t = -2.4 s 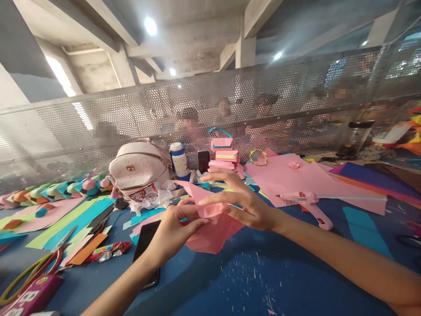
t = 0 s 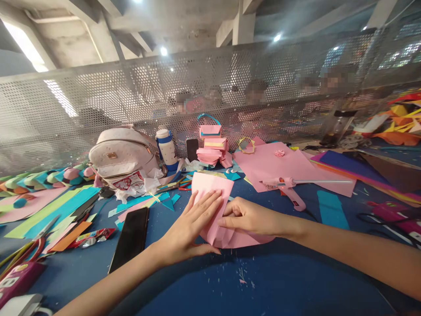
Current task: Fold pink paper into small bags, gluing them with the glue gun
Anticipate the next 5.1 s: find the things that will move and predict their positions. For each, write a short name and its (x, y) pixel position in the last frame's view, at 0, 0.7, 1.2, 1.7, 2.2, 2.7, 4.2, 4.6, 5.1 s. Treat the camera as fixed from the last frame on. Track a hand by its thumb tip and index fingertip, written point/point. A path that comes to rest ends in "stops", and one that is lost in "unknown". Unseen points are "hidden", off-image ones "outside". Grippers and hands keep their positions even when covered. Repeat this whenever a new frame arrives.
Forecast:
creased pink paper sheet: (220, 215) (204, 218) (206, 238) (207, 241) (209, 262) (205, 212) (213, 197) (203, 180) (210, 178)
left hand: (222, 255)/(223, 200) (190, 236)/(190, 211) (195, 263)/(196, 256) (194, 269)/(191, 267) (192, 278)/(204, 280) (192, 243)/(186, 212) (195, 200)/(204, 190) (189, 199)/(197, 190) (201, 202)/(201, 190)
right hand: (217, 225)/(236, 234) (239, 232)/(239, 238) (241, 248)/(245, 255) (242, 253)/(246, 259) (248, 272)/(249, 285) (221, 228)/(221, 231) (204, 193)/(210, 199) (201, 186)/(203, 161) (212, 190)/(203, 188)

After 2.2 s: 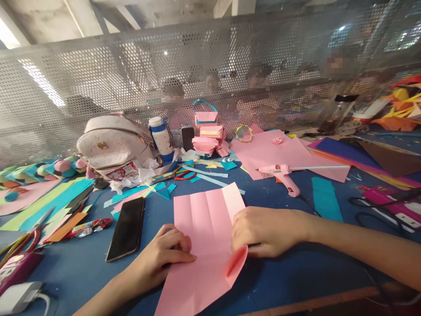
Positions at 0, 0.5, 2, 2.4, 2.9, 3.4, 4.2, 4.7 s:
creased pink paper sheet: (204, 248) (199, 199) (206, 184) (195, 167) (203, 166) (208, 175) (209, 173) (204, 176)
left hand: (187, 262)/(199, 264) (187, 230)/(179, 201) (188, 188)/(196, 177) (181, 187)/(189, 177) (194, 190)/(194, 178) (194, 204)/(198, 188) (191, 204)/(188, 209) (193, 208)/(185, 208)
right hand: (242, 255)/(243, 266) (215, 215)/(215, 218) (197, 180)/(203, 187) (193, 173)/(195, 146) (206, 178)/(196, 175) (241, 178)/(235, 175) (254, 181)/(252, 178) (249, 194)/(245, 192)

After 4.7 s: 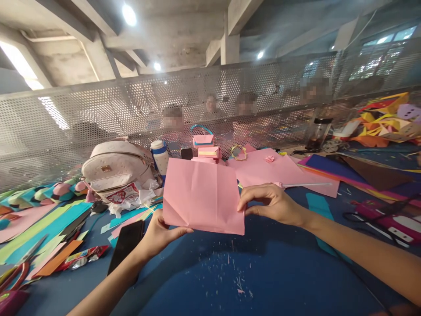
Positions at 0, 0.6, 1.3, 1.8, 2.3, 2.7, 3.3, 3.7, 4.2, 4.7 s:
creased pink paper sheet: (203, 197) (203, 217) (209, 241) (211, 249) (221, 276) (207, 274) (206, 276) (202, 272) (203, 268) (202, 257)
left hand: (193, 229)/(186, 230) (187, 232)/(188, 235) (192, 267)/(187, 269) (190, 270)/(198, 264) (187, 302)/(210, 266) (209, 270)/(223, 256) (219, 280)/(226, 265) (217, 271)/(224, 265) (217, 272)/(222, 271) (225, 278)/(222, 265)
right hand: (244, 213)/(240, 211) (246, 235)/(237, 236) (242, 258)/(239, 261) (246, 268)/(246, 250) (252, 245)/(243, 251) (233, 260)/(227, 262) (235, 251)/(241, 251) (231, 267)/(238, 257) (236, 282)/(228, 260) (235, 267)/(232, 254)

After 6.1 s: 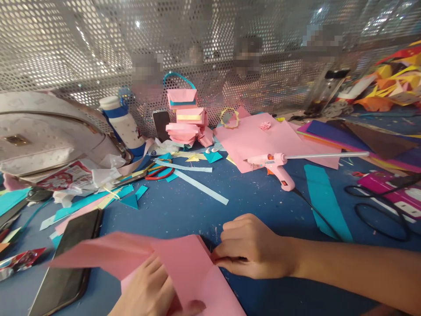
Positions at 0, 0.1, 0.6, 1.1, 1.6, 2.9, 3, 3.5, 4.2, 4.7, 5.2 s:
creased pink paper sheet: (174, 272) (171, 265) (158, 270) outside outside hidden hidden hidden hidden hidden hidden
left hand: (201, 297)/(197, 269) (201, 296)/(198, 258) (187, 259)/(187, 257) (181, 284)/(180, 262) (176, 307)/(189, 291) unknown
right hand: (218, 261)/(216, 259) (217, 259)/(214, 256) (216, 283)/(198, 277) outside/(197, 263) (188, 308)/(202, 260) unknown

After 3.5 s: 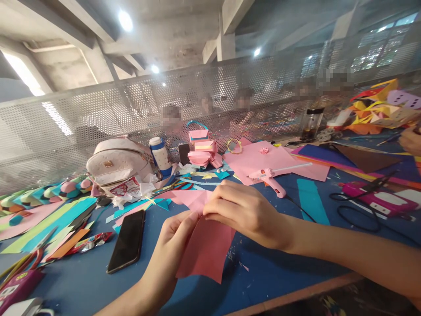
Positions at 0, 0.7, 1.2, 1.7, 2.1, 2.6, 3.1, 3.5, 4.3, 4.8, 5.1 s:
creased pink paper sheet: (204, 233) (205, 233) (210, 235) (204, 220) (199, 218) (198, 220) (197, 205) (200, 204) (201, 205) (201, 207) (201, 210)
left hand: (203, 212)/(207, 231) (202, 209)/(209, 218) (212, 216)/(215, 227) (199, 214)/(199, 227) (200, 223)/(195, 234) (196, 222)/(202, 229) (191, 217)/(190, 223) (192, 214)/(189, 222) (192, 214)/(197, 214) (191, 215)/(198, 216) (192, 217)/(196, 219)
right hand: (210, 211)/(208, 213) (207, 204)/(210, 208) (204, 208)/(207, 205) (217, 201)/(211, 196) (216, 204)/(212, 202) (214, 215)/(216, 214) (215, 206)/(214, 209) (212, 203)/(213, 207) (212, 203)/(210, 204) (212, 204)/(212, 205) (208, 207)/(206, 207)

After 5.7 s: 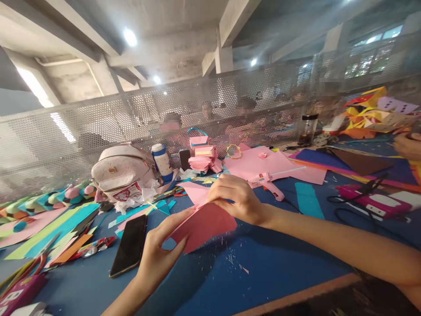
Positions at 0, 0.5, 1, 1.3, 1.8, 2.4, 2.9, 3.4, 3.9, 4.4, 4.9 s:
creased pink paper sheet: (201, 217) (180, 211) (195, 240) (197, 236) (196, 234) (199, 229) (198, 234) (198, 232) (197, 234) (198, 230) (195, 232)
left hand: (186, 231)/(193, 214) (185, 240)/(199, 221) (221, 306)/(216, 251) (219, 294)/(218, 249) (211, 274)/(218, 251) (207, 265)/(217, 249) (214, 248)/(214, 249) (214, 242)/(215, 246) (211, 240)/(212, 246) (213, 244)/(216, 245) (209, 249)/(206, 256)
right hand: (210, 197)/(209, 201) (211, 210)/(209, 212) (225, 240)/(228, 240) (226, 242)/(225, 242) (223, 239)/(224, 242) (221, 222)/(224, 221) (224, 233)/(226, 228) (226, 246)/(224, 245) (226, 248)/(226, 246) (224, 241)/(220, 241) (215, 243)/(207, 245)

